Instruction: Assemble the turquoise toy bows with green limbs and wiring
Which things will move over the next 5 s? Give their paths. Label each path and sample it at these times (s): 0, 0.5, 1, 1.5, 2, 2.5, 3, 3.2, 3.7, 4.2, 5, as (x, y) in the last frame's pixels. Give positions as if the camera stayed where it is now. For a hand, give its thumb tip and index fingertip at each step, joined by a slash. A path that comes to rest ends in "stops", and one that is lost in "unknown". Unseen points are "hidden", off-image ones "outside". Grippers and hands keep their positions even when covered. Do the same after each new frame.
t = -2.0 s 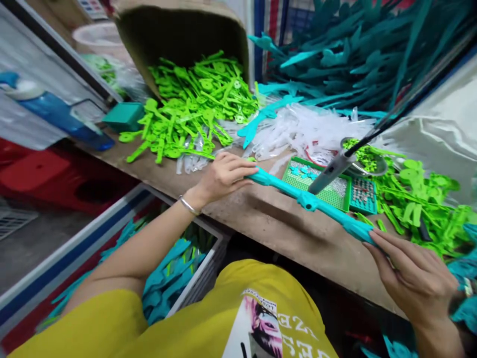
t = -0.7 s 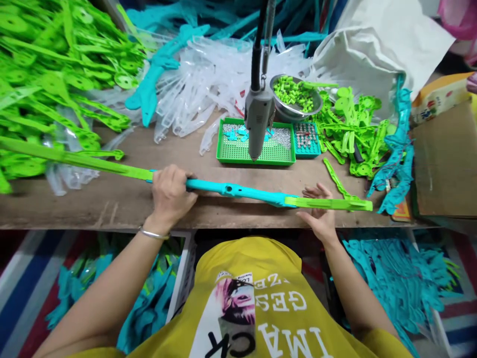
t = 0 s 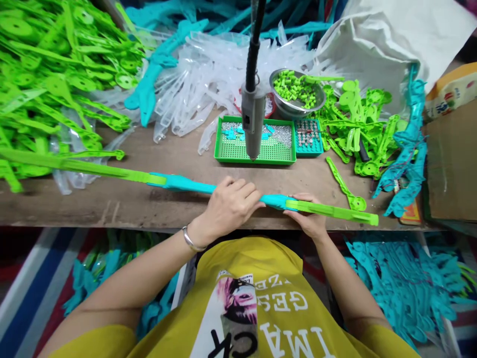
turquoise toy bow with green limbs: (233, 194) (222, 196) (238, 197) (242, 199) (247, 195) (250, 202) (251, 199) (253, 204) (249, 242) (250, 251) (251, 248)
small hammer with wrapped head and black handle: (362, 149) (362, 149) (362, 149) (362, 149) (362, 149) (370, 132) (380, 109) (380, 117) (387, 145) (347, 238) (339, 210)
left hand: (263, 202)/(255, 199) (279, 208)/(276, 200) (233, 201)/(222, 196) (249, 209)/(246, 186) (249, 195)/(255, 183) (259, 201)/(266, 185) (258, 206)/(262, 182) (256, 224)/(265, 186) (239, 246)/(262, 226) (243, 256)/(261, 231) (242, 252)/(261, 231)
right hand: (284, 212)/(293, 199) (279, 214)/(286, 199) (306, 209)/(306, 197) (318, 198)/(321, 198) (384, 169)/(368, 167) (355, 152)/(367, 137) (405, 105)/(383, 127) (395, 122)/(370, 137) (379, 171)/(383, 173) (364, 268)/(357, 245) (352, 235)/(351, 218)

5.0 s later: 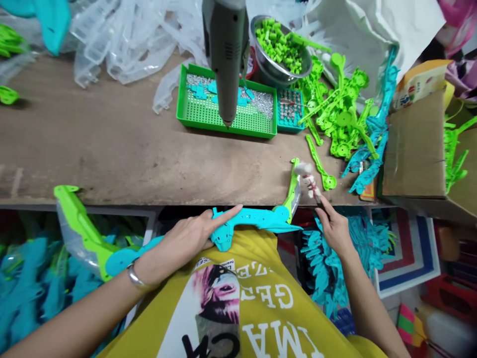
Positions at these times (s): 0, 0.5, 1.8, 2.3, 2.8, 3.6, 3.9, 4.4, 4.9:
turquoise toy bow with green limbs: (223, 227) (243, 231) (244, 234) (209, 193) (195, 166) (183, 152) (203, 164) (200, 155) (177, 172)
small hammer with wrapped head and black handle: (312, 188) (300, 173) (192, 155) (339, 88) (324, 99) stops
left hand: (212, 231)/(234, 209) (229, 224)/(258, 215) (235, 228)/(263, 220) (195, 203)/(226, 168) (184, 181)/(206, 145) (251, 191)/(254, 196) (254, 201)/(257, 201) (76, 179)/(94, 183) (62, 174)/(95, 172)
right hand: (321, 210)/(322, 195) (303, 202)/(306, 175) (220, 173)/(212, 156) (334, 117)/(338, 103) (278, 145)/(266, 147) (266, 195)/(273, 184) (278, 183)/(277, 174) (157, 166)/(135, 146) (30, 144)/(54, 134)

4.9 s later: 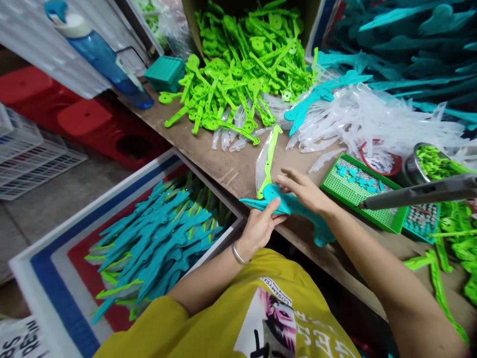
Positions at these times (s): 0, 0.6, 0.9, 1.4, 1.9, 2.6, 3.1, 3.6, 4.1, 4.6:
turquoise toy bow with green limbs: (320, 224) (325, 236) (323, 224) (327, 223) (325, 224) (333, 233) (333, 234) (332, 234) (333, 234) (344, 228)
left hand: (281, 199)/(280, 198) (284, 199)/(282, 201) (280, 194)/(281, 203) (291, 214)/(280, 229) (318, 243)/(332, 209) (330, 255)/(337, 219) (331, 255)/(337, 219) (331, 255)/(338, 219) (331, 255)/(337, 219) (344, 244)/(342, 213)
right hand: (276, 178)/(274, 171) (261, 186)/(268, 176) (378, 232)/(364, 234) (377, 160)/(380, 158) unknown

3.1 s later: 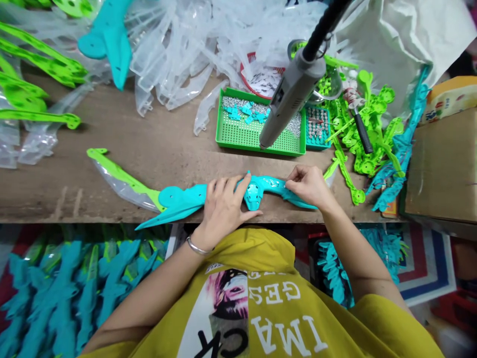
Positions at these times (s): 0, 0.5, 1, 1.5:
left hand: (261, 211)/(251, 174) (261, 210)/(252, 174) (261, 210)/(251, 174) (262, 198)/(250, 166)
right hand: (290, 183)/(290, 185) (287, 184)/(288, 185) (286, 184)/(285, 186) (302, 201)/(305, 183)

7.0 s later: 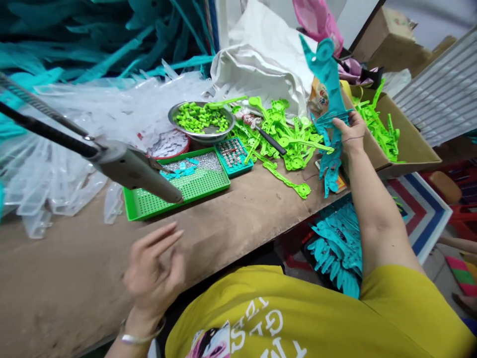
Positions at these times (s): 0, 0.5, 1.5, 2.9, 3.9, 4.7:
turquoise bow half-shell with wires: (335, 117) (318, 135) hidden (151, 213) (145, 279) (183, 244)
right hand: (331, 119)/(338, 115) (319, 146)/(319, 134) (323, 168)/(323, 171) (317, 153)/(316, 101) (259, 299)/(230, 267) (256, 187)/(249, 186)

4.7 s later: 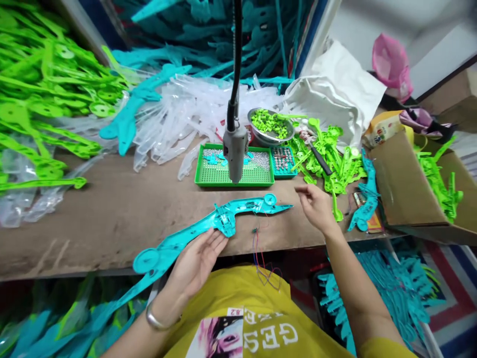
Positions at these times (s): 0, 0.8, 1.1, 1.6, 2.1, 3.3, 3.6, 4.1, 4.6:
small silver button batteries: hidden hidden (284, 167) (252, 203) hidden (253, 202) (253, 203) (251, 202) (250, 201)
left hand: (213, 229)/(219, 223) (226, 231)/(220, 210) (228, 235)/(221, 210) (227, 232)/(223, 212) (224, 231)/(223, 213) (227, 232)/(225, 212) (227, 232)/(226, 212) (226, 227)/(226, 208) (225, 226)/(222, 204)
right hand: (300, 193)/(293, 191) (285, 170)/(281, 168) (284, 169)/(281, 167) (254, 203)/(250, 202) (255, 202)/(251, 203) (253, 200)/(254, 200) (255, 202)/(253, 202) (254, 202)/(249, 203) (259, 203)/(254, 195)

